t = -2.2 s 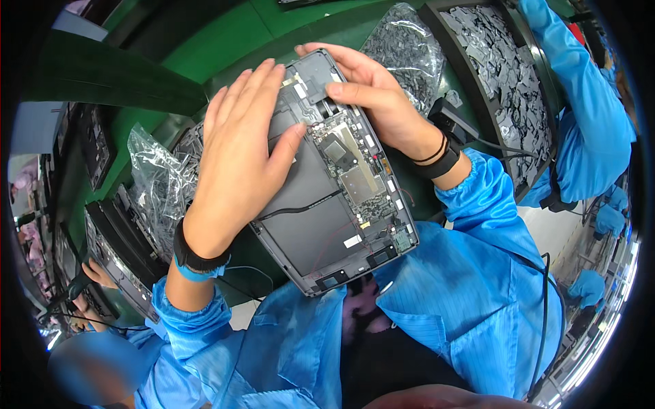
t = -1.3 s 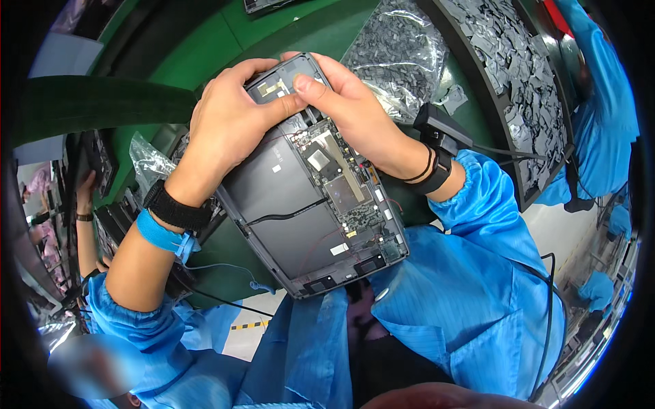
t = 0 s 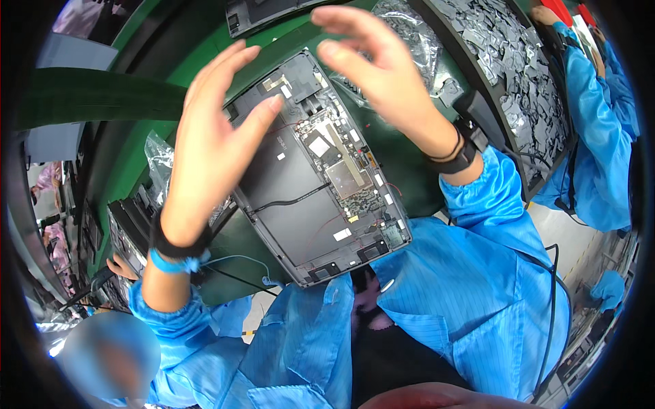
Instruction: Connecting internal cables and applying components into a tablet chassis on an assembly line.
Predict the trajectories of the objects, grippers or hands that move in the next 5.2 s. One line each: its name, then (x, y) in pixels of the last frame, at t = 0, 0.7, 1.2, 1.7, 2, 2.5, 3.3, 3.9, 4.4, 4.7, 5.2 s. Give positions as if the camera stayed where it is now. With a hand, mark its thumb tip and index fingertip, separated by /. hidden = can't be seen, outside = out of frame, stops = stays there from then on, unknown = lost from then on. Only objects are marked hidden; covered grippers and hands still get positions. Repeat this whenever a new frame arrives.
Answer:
left hand: (272, 103)/(251, 51) (302, 105)/(276, 74) (250, 210)/(213, 175) (246, 162)/(198, 139) (247, 161)/(204, 137) (247, 164)/(205, 138) (253, 106)/(250, 64) (262, 107)/(271, 69) (224, 145)/(195, 94) (278, 229)/(248, 198) (283, 227)/(245, 197)
right hand: (319, 52)/(317, 18) (299, 88)/(283, 76) (346, 117)/(346, 65) (307, 85)/(296, 63) (305, 82)/(293, 71) (299, 91)/(288, 68) (347, 95)/(314, 74) (344, 108)/(335, 94) (384, 104)/(370, 65) (369, 169)/(353, 126) (387, 76)/(379, 32)

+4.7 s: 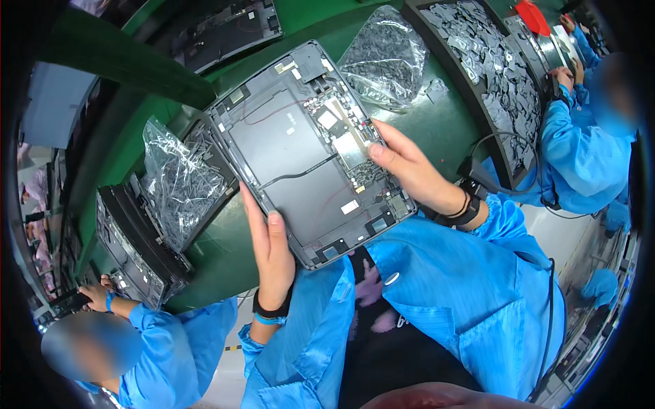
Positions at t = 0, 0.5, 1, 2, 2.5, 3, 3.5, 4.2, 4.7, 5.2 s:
gray tablet chassis: (225, 36) (225, 36) (214, 43) (298, 147) (298, 147) (298, 147) hidden hidden hidden hidden
gray tablet chassis: hidden outside outside outside outside (314, 96) (278, 147) (278, 147) (278, 147) (295, 148)
left hand: (274, 213)/(245, 182) (279, 212)/(242, 181) (248, 208)/(205, 181) (215, 222)/(144, 192) (189, 159)/(177, 117) (225, 119)/(236, 89) (325, 216)/(292, 152) (345, 247)/(325, 208) (334, 261)/(318, 225) (207, 174)/(206, 152)
right hand: (368, 150)/(352, 115) (386, 64)/(378, 33) (237, 21)/(243, 24) outside outside (501, 99)/(471, 57) (318, 165)/(373, 139) (317, 213)/(356, 188) (317, 235)/(339, 202) (351, 87)/(334, 53)

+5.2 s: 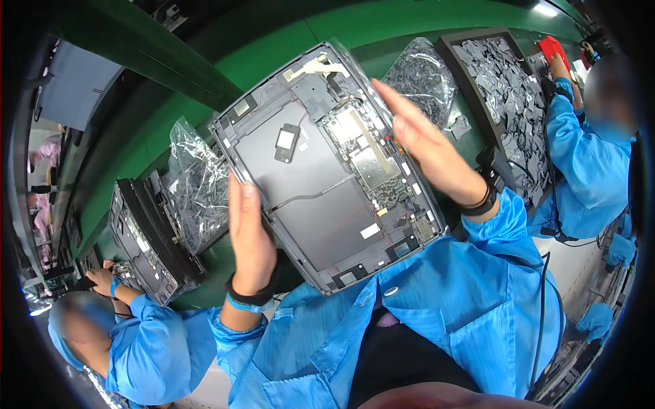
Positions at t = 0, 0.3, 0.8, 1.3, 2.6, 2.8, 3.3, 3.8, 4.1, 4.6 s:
gray tablet chassis: (327, 169) (330, 180) (331, 188) (335, 183) (335, 183) (336, 182) (338, 182) (339, 182) (342, 182) (345, 191)
small gray button strip: hidden hidden hidden hidden hidden hidden (305, 179) (313, 175) (316, 172) (282, 140)
left hand: (243, 185)/(240, 161) (256, 197)/(264, 176) (224, 160)/(223, 138) (240, 187)/(234, 170) (233, 183)/(232, 175) (230, 178)/(229, 172) (298, 184)/(292, 176) (309, 180)/(303, 170) (309, 179)/(304, 165) (270, 155)/(251, 105)
right hand: (393, 122)/(375, 84) (392, 167)/(387, 108) (358, 134)/(333, 109) (456, 104)/(452, 94) (383, 42)/(385, 43) (356, 56)/(359, 53) (363, 67)/(356, 55) (358, 65)/(352, 60) (353, 63)/(354, 55) (331, 109)/(314, 97)

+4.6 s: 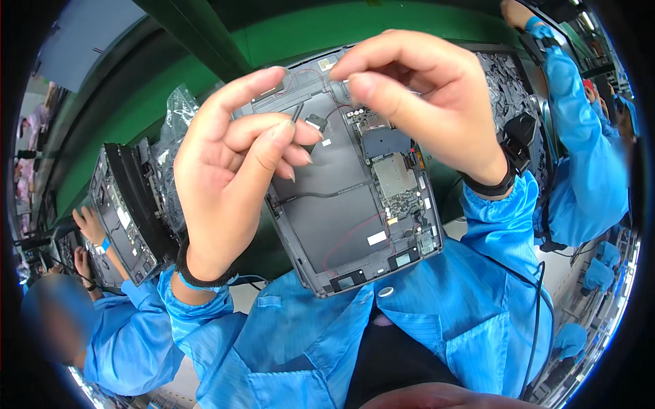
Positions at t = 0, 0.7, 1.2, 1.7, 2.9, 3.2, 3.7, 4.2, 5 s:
gray tablet chassis: (348, 179) (348, 179) (343, 175) (344, 172) (361, 172) (361, 172) (354, 161) (353, 170) (346, 161)
gray plastic cover plate: (386, 141) (386, 141) (386, 141) (386, 141) (374, 110) (361, 81) (352, 64) (353, 74) (367, 61)
small gray button strip: (298, 112) (338, 51) (342, 49) hidden hidden hidden hidden hidden hidden
left hand: (285, 125)/(270, 73) (318, 62)/(342, 13) (328, 52)/(324, 49) (327, 52)/(323, 47) (365, 106)/(357, 92) (360, 56)/(363, 60) (332, 49)/(326, 47) (334, 58)/(328, 60) (287, 208)/(251, 163)
right hand: (357, 87)/(340, 72) (372, 46)/(382, 35) (368, 52)/(369, 43) (360, 47)/(356, 41) (405, 128)/(412, 108) (399, 113)/(394, 99) (382, 92)/(372, 70) (378, 118)/(362, 79) (400, 211)/(411, 131)

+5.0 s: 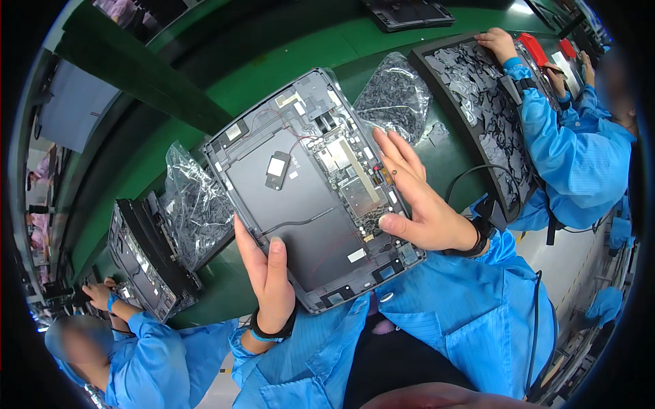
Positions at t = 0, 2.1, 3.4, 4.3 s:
gray tablet chassis: (312, 192) (229, 80) stops
gray tablet chassis: (409, 13) (342, 14) (300, 215) (306, 209)
left hand: (274, 240)/(240, 206) (233, 171)/(221, 124) (211, 227)/(210, 221) (307, 253)/(313, 215)
right hand: (375, 227)/(373, 150) (398, 1)/outside (371, 131)/(372, 127) (317, 102)/(320, 95)

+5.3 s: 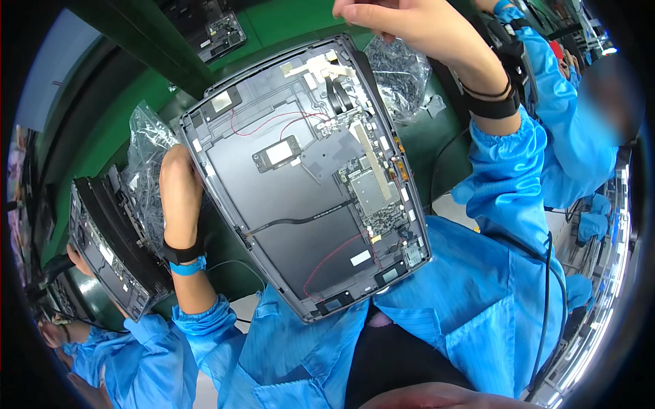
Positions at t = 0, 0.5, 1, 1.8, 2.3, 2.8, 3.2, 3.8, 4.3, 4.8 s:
gray tablet chassis: (307, 184) (306, 193) (299, 188) (306, 183) (305, 184) (331, 221) (331, 221) (321, 202) stops
small gray button strip: hidden hidden (212, 189) (243, 170) (236, 160) (282, 107) (294, 77) (306, 50) (297, 60) hidden
left hand: (194, 162)/(192, 153) (186, 165)/(181, 157) (204, 190)/(183, 188) (230, 176)/(231, 153) (220, 170)/(215, 143) (258, 131)/(229, 63) outside (275, 63)/(273, 53) (280, 67)/(274, 59) (289, 68)/(269, 73)
right hand: (343, 17)/(340, 18) (353, 54)/(352, 46) (348, 36)/(348, 35) (341, 51)/(329, 37) (340, 42)/(325, 31) (304, 105)/(289, 79) outside (336, 48)/(337, 39) (320, 48)/(316, 38) (318, 61)/(327, 52)

